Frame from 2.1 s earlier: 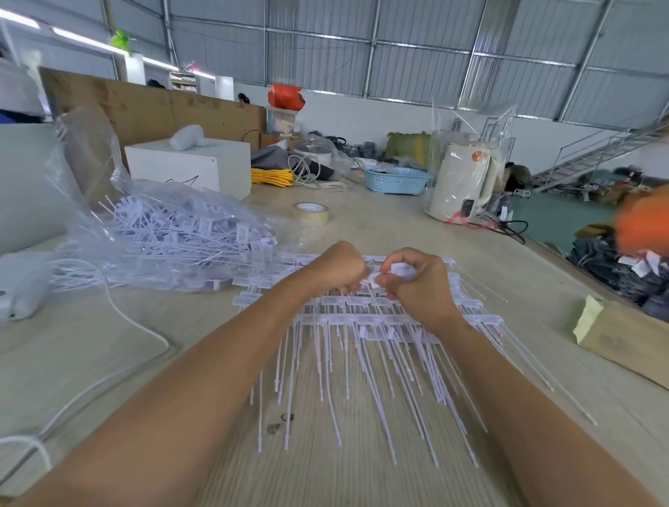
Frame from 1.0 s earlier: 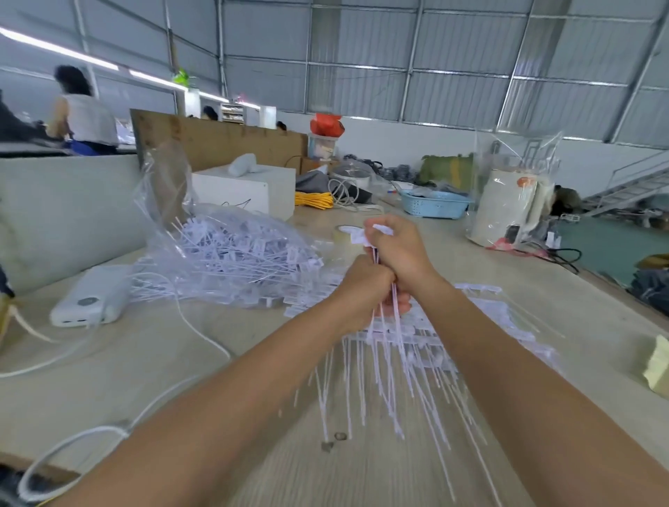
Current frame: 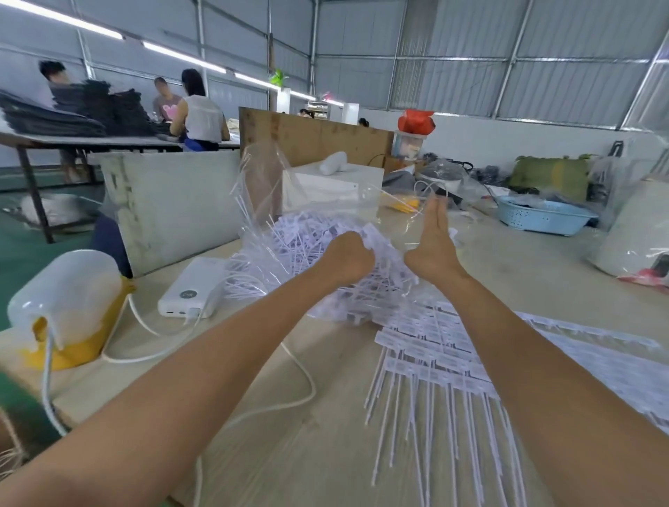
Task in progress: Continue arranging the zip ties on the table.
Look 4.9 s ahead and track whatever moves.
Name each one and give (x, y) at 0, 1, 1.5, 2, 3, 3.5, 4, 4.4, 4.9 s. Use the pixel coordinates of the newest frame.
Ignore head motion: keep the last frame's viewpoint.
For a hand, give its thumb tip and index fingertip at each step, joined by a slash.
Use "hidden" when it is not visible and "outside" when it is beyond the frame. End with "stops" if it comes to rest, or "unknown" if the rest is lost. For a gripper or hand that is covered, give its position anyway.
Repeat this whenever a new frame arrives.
short strip of white zip ties: hidden hidden (559, 392) (590, 376) (589, 383) (573, 384) (601, 380) (597, 378) (560, 368)
left hand: (358, 255)/(365, 267) (505, 346)/(500, 340) (558, 381)/(530, 366) (616, 358)/(600, 356) (572, 363)/(564, 386) (556, 363)/(563, 393) (572, 369)/(565, 378) (571, 362)/(552, 376) (573, 357)/(560, 379)
right hand: (412, 255)/(434, 195) (528, 318)/(511, 297) (586, 399)/(572, 394) (598, 370)/(593, 391) (581, 381)/(580, 392) (631, 369)/(629, 367) (588, 369)/(580, 371) (579, 374)/(579, 381) outside

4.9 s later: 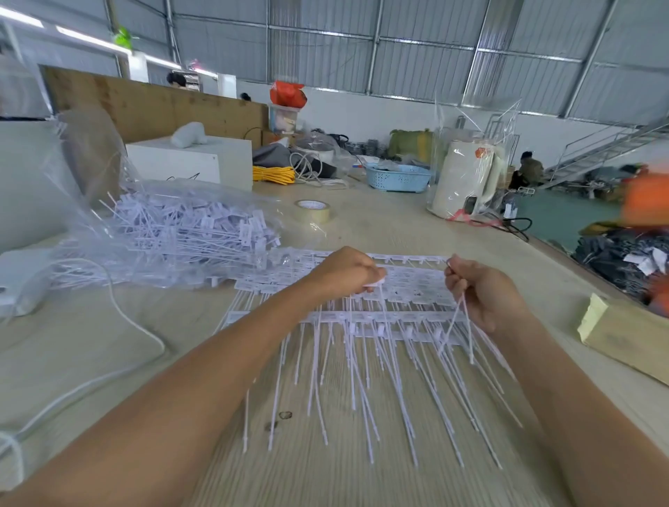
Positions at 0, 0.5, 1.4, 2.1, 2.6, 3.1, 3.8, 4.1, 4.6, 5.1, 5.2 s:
short strip of white zip ties: (376, 282) (397, 278) (401, 271) (395, 271) (461, 251) (436, 300) (375, 244) (230, 250) (217, 216) hidden hidden
left hand: (382, 272)/(370, 288) (376, 283)/(379, 289) (384, 272)/(380, 284) (383, 273)/(372, 283) (350, 256)/(336, 251) (380, 282)/(370, 300) (385, 259)/(373, 240) (213, 258)/(233, 267) (198, 226)/(204, 232) (241, 235)/(240, 218) (276, 233)/(279, 225)
right hand: (451, 260)/(449, 264) (388, 277)/(388, 284) (395, 263)/(395, 270) (392, 262)/(394, 269) (452, 246)/(455, 249) (417, 262)/(418, 259) (384, 210)/(373, 209) (275, 198)/(277, 191) (288, 230)/(290, 187) (291, 233)/(279, 184) (298, 236)/(281, 203)

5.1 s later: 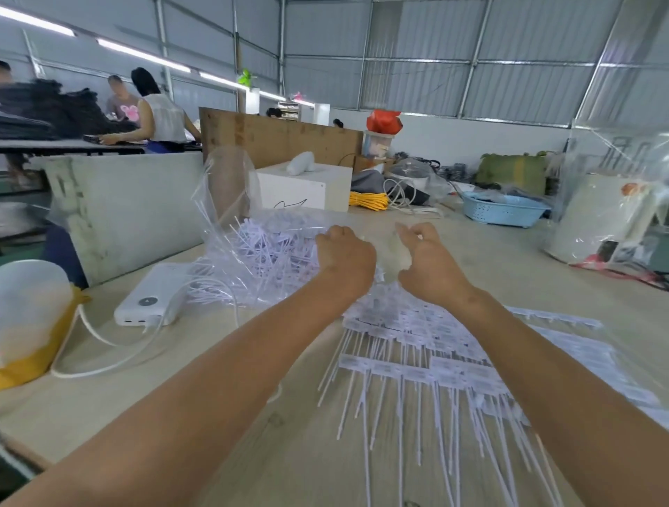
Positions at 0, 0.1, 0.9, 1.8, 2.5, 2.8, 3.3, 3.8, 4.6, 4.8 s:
pair of white zip ties: hidden hidden (534, 352) (535, 349) (540, 349) (559, 344) (577, 317) (355, 287) (340, 255) hidden
left hand: (353, 269)/(351, 251) (393, 274)/(396, 265) (533, 357)/(527, 345) (532, 333)/(525, 347) (538, 322)/(534, 339) (555, 305)/(555, 336) (578, 337)/(575, 338) (340, 293)/(344, 296) (320, 264)/(320, 250) (317, 263)/(316, 251)
right hand: (404, 272)/(396, 220) (414, 278)/(398, 241) (540, 379)/(551, 388) (532, 351)/(534, 356) (549, 338)/(558, 342) (541, 334)/(536, 338) (572, 284)/(572, 289) (400, 260)/(403, 251) (401, 288)/(406, 229) (400, 287)/(401, 235)

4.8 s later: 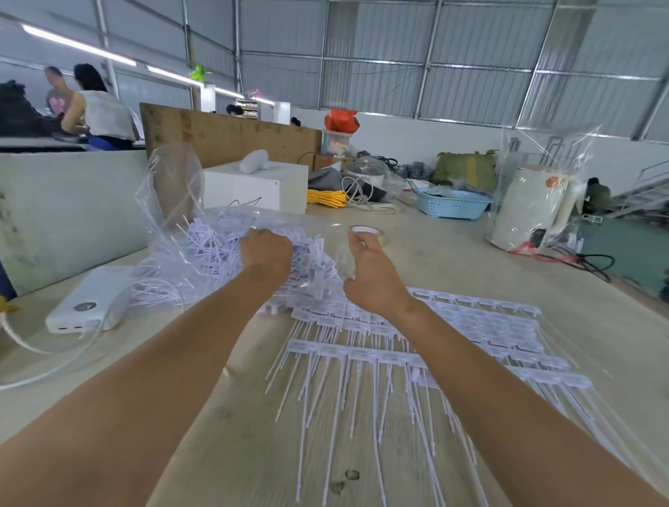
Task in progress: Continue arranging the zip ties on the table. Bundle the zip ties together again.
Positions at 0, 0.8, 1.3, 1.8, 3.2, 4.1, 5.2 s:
long strip of white zip ties: (460, 298) (460, 298) (457, 297) (487, 261) (368, 317) (364, 342) (370, 340)
left hand: (269, 260)/(269, 248) (401, 297)/(401, 286) (373, 286)/(374, 284) (451, 232)/(437, 241) (460, 307)/(451, 312) (515, 325)/(491, 349) (515, 318)/(509, 347)
right hand: (349, 278)/(348, 228) (514, 336)/(508, 331) (523, 335)/(517, 340) (533, 332)/(523, 315) (528, 327)/(527, 314) (512, 331)/(502, 333) (552, 305)/(553, 314)

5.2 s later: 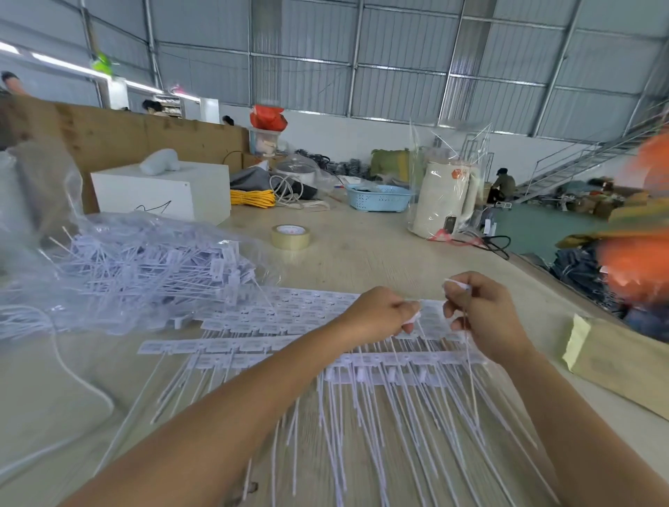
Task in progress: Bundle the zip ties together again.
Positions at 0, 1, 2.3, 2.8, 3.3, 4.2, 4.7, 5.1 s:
long strip of white zip ties: (282, 341) (258, 339) (263, 332) (263, 336) (267, 330) (280, 322) (275, 320) (373, 318)
left hand: (416, 301)/(410, 330) (391, 314)/(373, 330) (383, 314)/(383, 324) (381, 323)/(385, 308) (382, 311)/(368, 329) (381, 305)/(365, 318) (367, 314)/(376, 316) (371, 328)/(374, 310)
right hand: (447, 286)/(446, 294) (404, 298)/(399, 301) (424, 286)/(425, 288) (378, 307)/(380, 317) (386, 318)/(387, 319) (428, 321)/(433, 325) (408, 299)/(408, 303) (382, 313)/(388, 317)

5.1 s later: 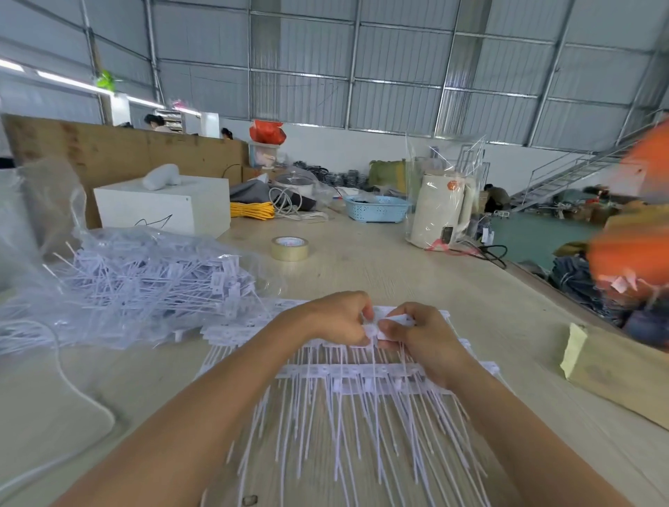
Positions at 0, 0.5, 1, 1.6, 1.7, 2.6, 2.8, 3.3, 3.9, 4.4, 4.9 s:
long strip of white zip ties: (371, 328) (379, 318) (384, 314) (376, 300) (384, 303) (389, 315) (395, 314) (396, 313) (448, 336) (408, 339) (349, 287)
left hand: (369, 338)/(372, 321) (377, 306)/(361, 328) (373, 312)/(363, 318) (372, 288)/(359, 308) (369, 304)/(367, 314) (384, 313)/(365, 330) (385, 312)/(366, 327) (383, 314)/(366, 321) (373, 319)/(353, 335) (419, 324)/(411, 337) (350, 298)/(346, 295)
right hand: (380, 324)/(386, 328) (382, 317)/(381, 318) (389, 314)/(395, 319) (413, 336)/(418, 340) (411, 323)/(416, 329) (389, 319)/(392, 322) (388, 319)/(398, 325) (394, 316)/(402, 321) (425, 290)/(433, 294) (401, 295)/(403, 308) (346, 254)/(345, 257)

